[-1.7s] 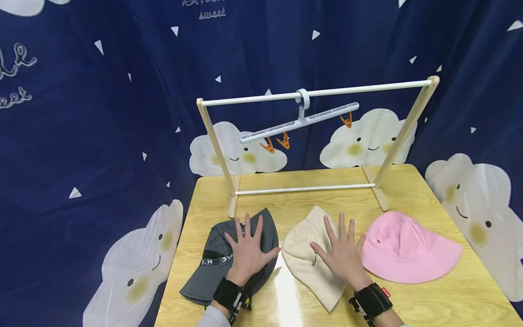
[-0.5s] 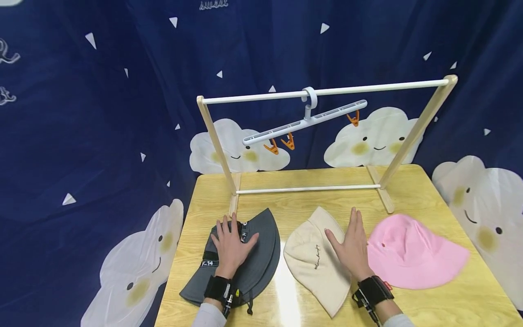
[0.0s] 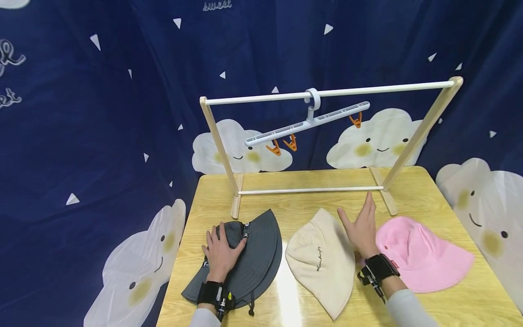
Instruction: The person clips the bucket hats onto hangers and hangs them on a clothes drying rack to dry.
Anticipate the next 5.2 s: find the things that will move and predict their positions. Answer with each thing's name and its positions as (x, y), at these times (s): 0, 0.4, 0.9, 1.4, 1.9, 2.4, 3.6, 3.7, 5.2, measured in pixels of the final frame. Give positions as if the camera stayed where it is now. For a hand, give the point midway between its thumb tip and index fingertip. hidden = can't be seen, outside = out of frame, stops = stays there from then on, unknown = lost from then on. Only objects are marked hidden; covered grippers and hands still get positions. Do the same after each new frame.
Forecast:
left hand: (236, 231) (229, 236) (225, 238) (225, 238) (225, 238) (226, 239) (224, 231) (223, 228) (252, 228)
right hand: (357, 200) (366, 177) (369, 147) (364, 122) (360, 116) (354, 115) (358, 114) (357, 115) (360, 125)

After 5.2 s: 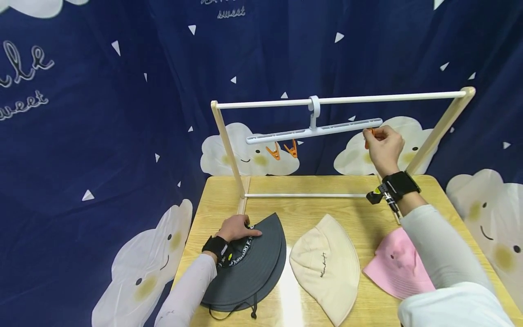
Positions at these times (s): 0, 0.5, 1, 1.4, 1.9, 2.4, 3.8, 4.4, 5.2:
dark gray bucket hat: (247, 261) (248, 261) (248, 261) (248, 256) (251, 246) (257, 231) (297, 209) (309, 213) (321, 215)
left hand: (257, 230) (260, 233) (261, 232) (257, 224) (259, 213) (261, 200) (302, 179) (322, 180) (342, 183)
right hand: (369, 131) (367, 135) (365, 139) (363, 141) (362, 142) (363, 143) (360, 146) (358, 147) (357, 149)

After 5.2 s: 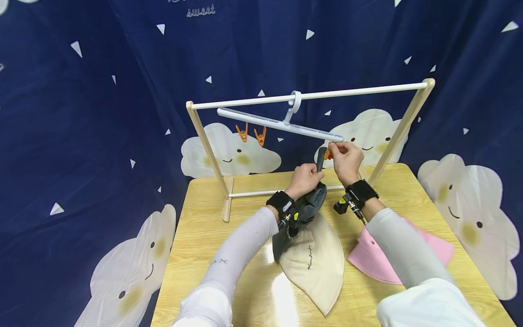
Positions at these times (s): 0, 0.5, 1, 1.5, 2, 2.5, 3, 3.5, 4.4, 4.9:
dark gray bucket hat: (303, 209) (311, 208) (316, 209) (318, 209) (322, 213) (328, 216) (339, 214) (346, 208) (354, 200) (347, 197)
white hanger with orange clips: (285, 125) (287, 125) (288, 127) (292, 126) (295, 126) stops
left hand: (321, 176) (326, 177) (330, 175) (332, 173) (338, 172) (341, 167) (346, 164) (350, 160) (353, 158) (335, 160)
right hand: (333, 143) (334, 143) (336, 142) (340, 141) (345, 141) (344, 139) (344, 139) (348, 136) (354, 135) (353, 147)

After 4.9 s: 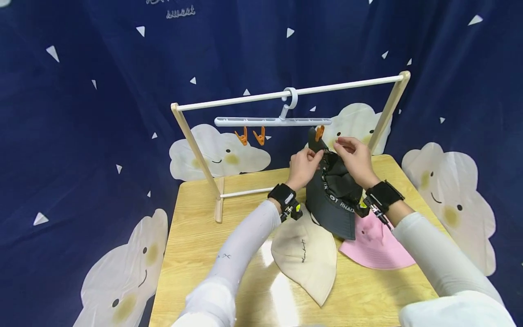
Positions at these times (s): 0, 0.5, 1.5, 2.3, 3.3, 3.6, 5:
dark gray bucket hat: (333, 189) (319, 178) stops
cream bucket hat: (306, 253) (306, 253) (306, 253) (303, 250) (299, 257) (298, 259) (293, 247)
left hand: (321, 155) (291, 153) (269, 135) (269, 132) stops
right hand: (337, 141) (336, 175) (302, 198) (302, 215) (293, 210) (293, 215) (292, 203)

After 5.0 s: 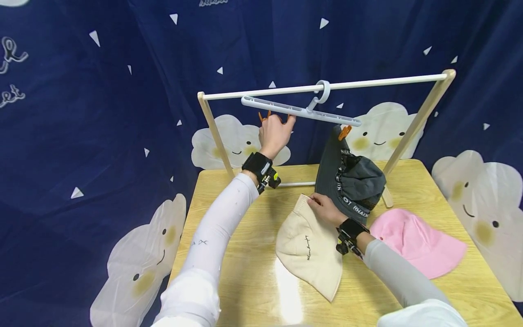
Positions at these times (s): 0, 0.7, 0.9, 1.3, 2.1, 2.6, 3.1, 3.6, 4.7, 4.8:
cream bucket hat: (310, 246) (302, 229) (299, 223) (299, 212) (293, 196) (297, 197) (297, 194) (296, 188) (295, 175) (295, 174)
left hand: (291, 124) (295, 129) (295, 129) (297, 130) (300, 131) (302, 130) (304, 130) (300, 131) stops
right hand: (310, 202) (314, 187) (315, 183) (318, 171) (307, 152) (305, 149) (302, 144) (300, 138) stops

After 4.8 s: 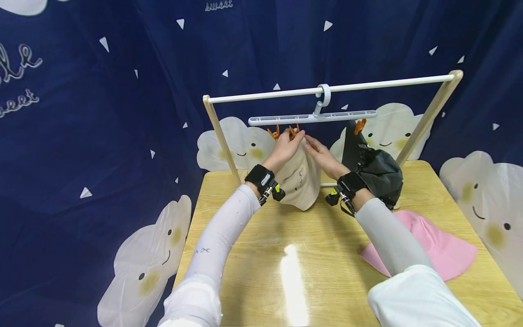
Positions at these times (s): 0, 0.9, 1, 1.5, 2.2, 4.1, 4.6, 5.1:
left hand: (301, 132) (280, 130) (281, 128) (284, 128) (284, 127) (285, 129) (283, 132) (283, 133)
right hand: (309, 140) (338, 164) (346, 165) (405, 187) (474, 246) unknown

